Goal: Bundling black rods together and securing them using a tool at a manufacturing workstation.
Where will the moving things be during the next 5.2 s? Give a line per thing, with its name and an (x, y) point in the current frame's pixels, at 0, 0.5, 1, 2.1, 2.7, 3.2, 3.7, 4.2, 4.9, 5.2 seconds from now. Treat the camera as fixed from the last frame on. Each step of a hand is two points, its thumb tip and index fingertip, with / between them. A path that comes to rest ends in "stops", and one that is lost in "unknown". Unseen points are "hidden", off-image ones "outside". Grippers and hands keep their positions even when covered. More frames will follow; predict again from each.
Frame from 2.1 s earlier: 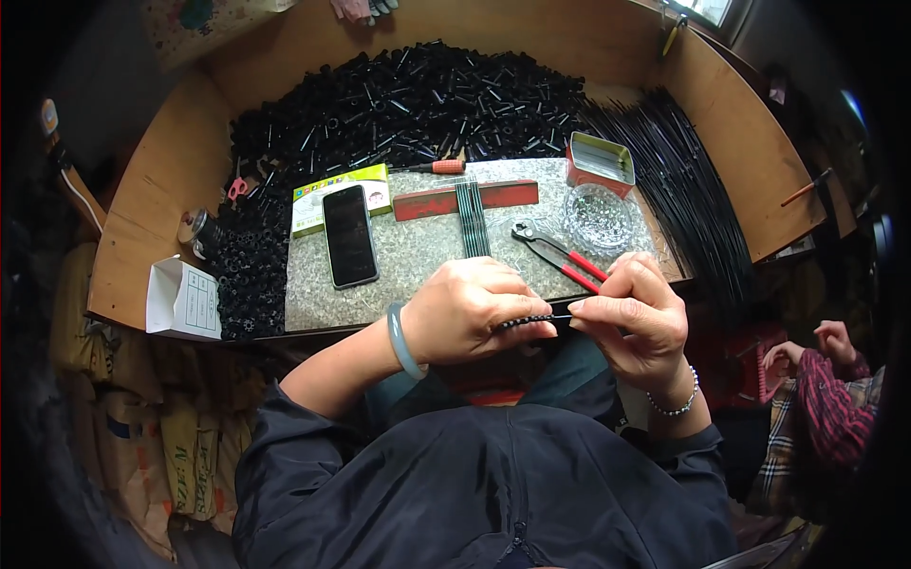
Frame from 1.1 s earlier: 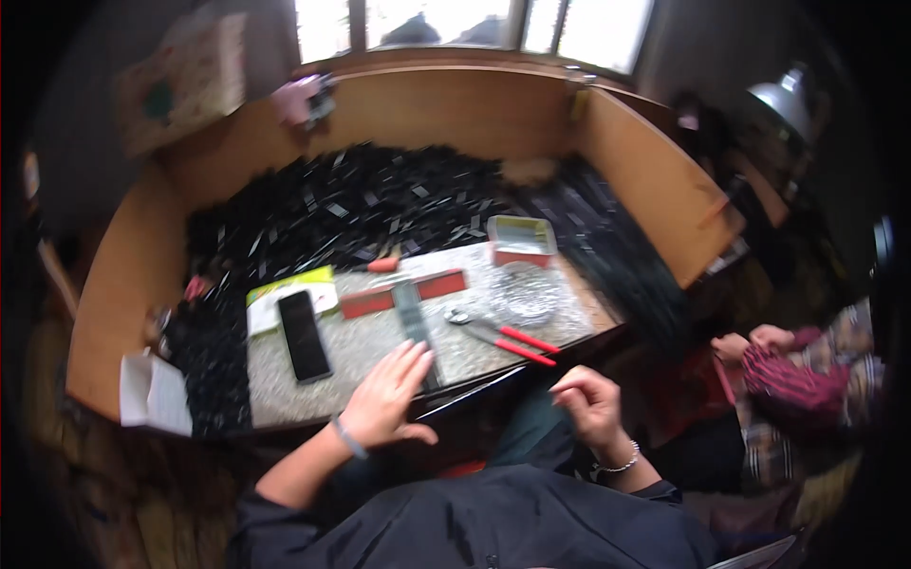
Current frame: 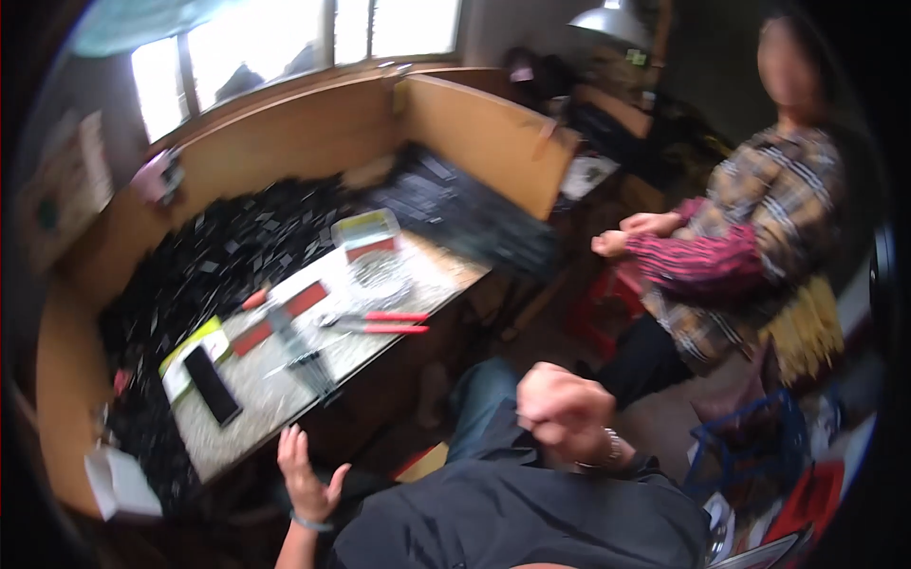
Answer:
left hand: (349, 467)/(305, 434) (378, 494)/(348, 468) (378, 495)/(350, 470) (316, 469)/(309, 446) (329, 468)/(325, 449) (328, 463)/(325, 447) (324, 453)/(324, 443) (327, 455)/(327, 441) (296, 428)/(293, 407) (305, 377)/(299, 330)
right hand: (539, 442)/(534, 423) (715, 359)/(678, 261) (663, 371)/(617, 282) (447, 419)/(453, 419) (448, 431)/(453, 429) (440, 427)/(446, 426) (427, 431)/(434, 429) (424, 432)/(429, 431) (417, 418)/(414, 385) (349, 414)/(354, 360)

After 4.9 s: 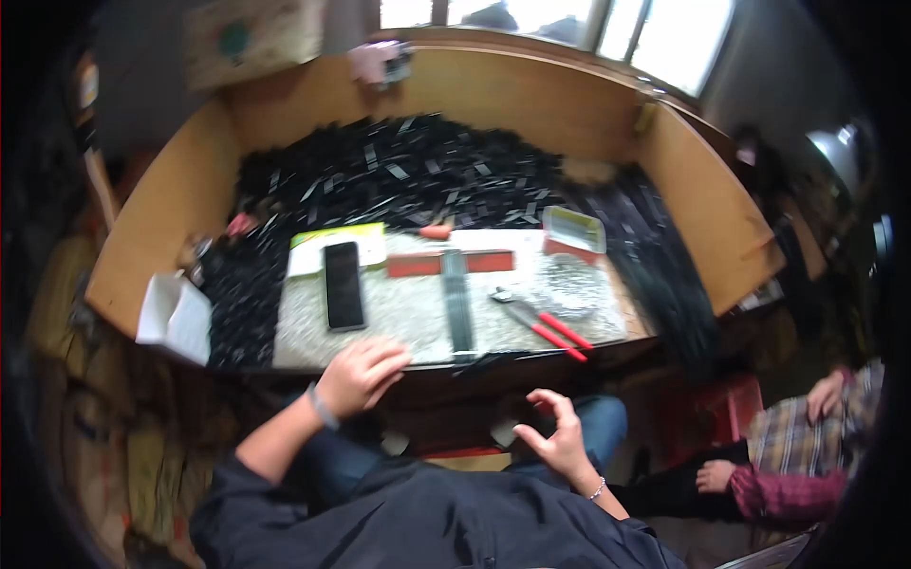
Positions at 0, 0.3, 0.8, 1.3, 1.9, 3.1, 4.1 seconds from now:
bundle of black rods: (461, 334) (445, 340) (490, 361) (605, 434) hidden (475, 434) (474, 450)
left hand: (395, 376)/(406, 357) (428, 330)/(448, 283) (459, 346)/(460, 298) (436, 386)/(432, 387) (541, 417)/(582, 380) (548, 511)/(568, 479) (402, 257)/(398, 251)
right hand: (514, 427)/(530, 396) (456, 391)/(492, 344) (502, 363)/(510, 368) (655, 440)/(638, 424) (477, 383)/(472, 380) (482, 383)/(453, 402) (478, 404)/(466, 415)

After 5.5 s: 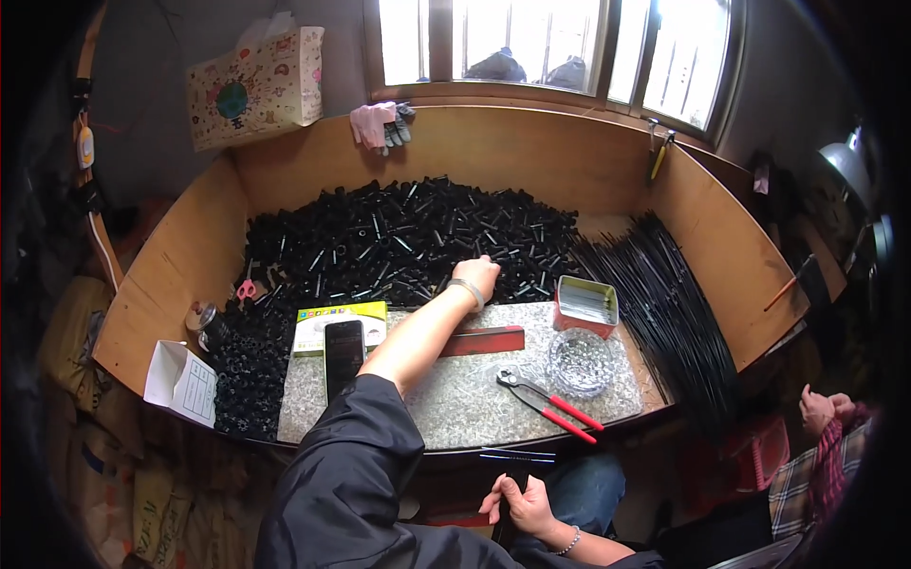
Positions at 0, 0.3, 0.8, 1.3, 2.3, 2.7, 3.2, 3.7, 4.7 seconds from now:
bundle of black rods: (508, 519) (502, 527) (492, 549) (493, 561) stops
black plastic flared runner: hidden hidden (496, 232) (408, 434) (439, 462) (443, 462) (439, 471) (435, 485) (439, 484)
black plastic tube: hidden hidden hidden (431, 423) (471, 461) (476, 463) (485, 477) (486, 476) (477, 480)
left hand: (483, 281)/(490, 275) (481, 281)/(483, 274) (521, 233)/(522, 239) (441, 431)/(458, 428) (466, 462)/(482, 443) (472, 465)/(484, 463) (473, 479)/(492, 470) (471, 496)/(490, 473) (471, 496)/(478, 476)
right hand: (502, 479)/(490, 490) (501, 483)/(490, 494) (489, 498)/(482, 493) (494, 504)/(490, 503) (485, 504)/(471, 499) (491, 505)/(476, 504) (489, 509)/(472, 502) (490, 506)/(476, 497) (491, 506)/(469, 506)

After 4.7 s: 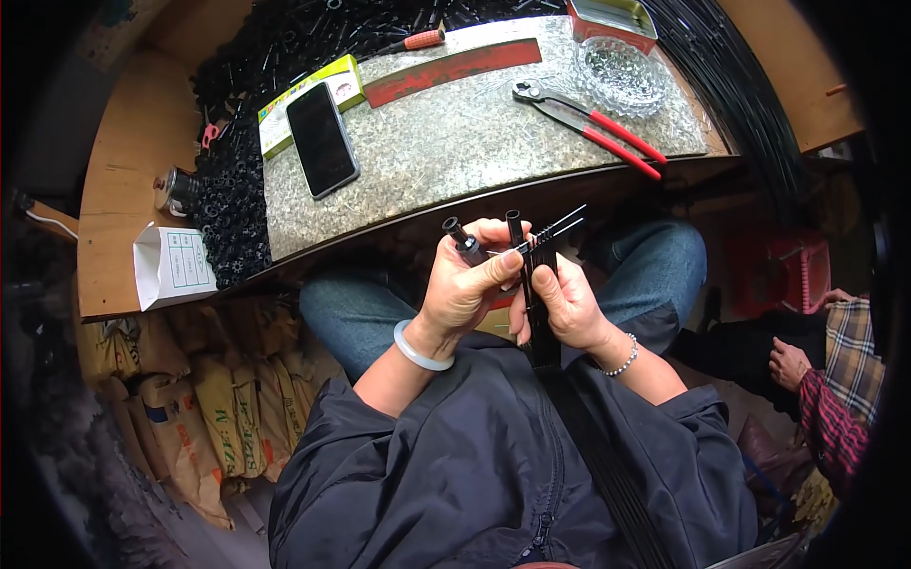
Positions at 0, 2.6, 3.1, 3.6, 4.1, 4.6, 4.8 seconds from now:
bundle of black rods: (547, 358) (543, 355) (544, 350) (542, 349) (537, 360) (548, 373) (528, 300)
black plastic flared runner: (465, 245) (514, 176) (518, 192) (538, 202) (544, 213) (528, 340) (498, 213)
left hand: (511, 256)/(517, 225) (525, 205)/(539, 201) (527, 221)/(538, 217) (539, 255)/(547, 203) (537, 273)/(553, 222) (533, 353)/(545, 313) (495, 257)/(519, 229)
right hand: (542, 269)/(513, 273) (556, 245)/(527, 303) (556, 251)/(528, 309) (566, 247)/(532, 301) (566, 255)/(535, 309) (552, 325)/(505, 313) (540, 265)/(503, 302)

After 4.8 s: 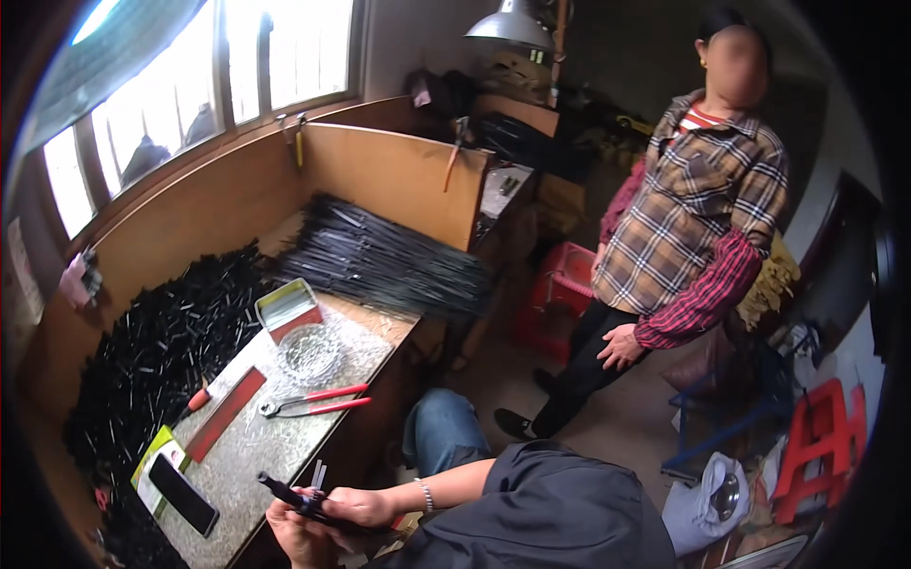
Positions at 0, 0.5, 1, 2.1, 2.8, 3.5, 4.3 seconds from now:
bundle of black rods: (342, 526) (309, 506) (298, 510) (296, 514) (296, 494) (291, 509) (301, 504)
black plastic flared runner: (285, 494) (250, 455) (256, 462) (250, 472) (261, 446) (240, 474) (267, 464)
left hand: (300, 517)/(304, 494) (255, 478)/(267, 451) (277, 480)/(263, 464) (274, 488)/(263, 472) (281, 478)/(266, 464) (262, 490)/(251, 470) (280, 491)/(279, 465)
right hand: (327, 505)/(337, 537) (292, 476)/(305, 509) (286, 490)/(290, 499) (283, 492)/(282, 494) (294, 479)/(288, 477) (278, 488)/(277, 488) (302, 487)/(300, 484)

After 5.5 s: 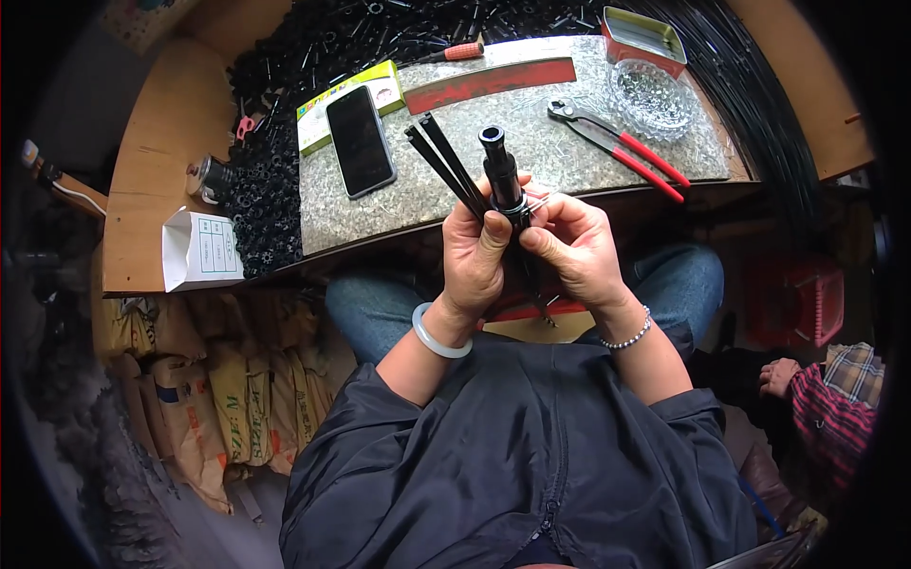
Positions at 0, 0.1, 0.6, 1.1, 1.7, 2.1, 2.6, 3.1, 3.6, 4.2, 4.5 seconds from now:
bundle of black rods: (510, 249) (510, 251) (506, 244) (481, 237) (484, 253) (481, 253) (492, 256) (462, 232) (471, 216) (472, 236) (467, 243)
black plastic flared runner: (501, 171) (500, 169) (501, 165) (441, 183) (478, 198) (462, 191) (476, 208) (440, 171) (456, 146) (457, 178) (452, 191)
red-handled pincers: (618, 145) (618, 145) (618, 145) (618, 145) (618, 145) (618, 145) (618, 145) (608, 139) (616, 225) (588, 302) (578, 313)
left hand: (491, 219)/(510, 172) (493, 221)/(514, 176) (492, 214)/(524, 175) (542, 219)/(548, 190) (532, 204)/(538, 175) (522, 198)/(528, 168) (536, 227)/(535, 176) (507, 194)/(518, 165) (501, 174)/(511, 153) (516, 202)/(520, 166) (512, 214)/(515, 176)
right hand: (523, 240)/(529, 228) (524, 235)/(529, 225) (524, 222)/(515, 206) (499, 285)/(498, 253) (499, 259)/(530, 205) (522, 257)/(529, 249) (566, 220)/(573, 226) (632, 167)/(646, 163) (655, 268)/(662, 233) (635, 334)/(650, 306) (611, 375)/(600, 317)

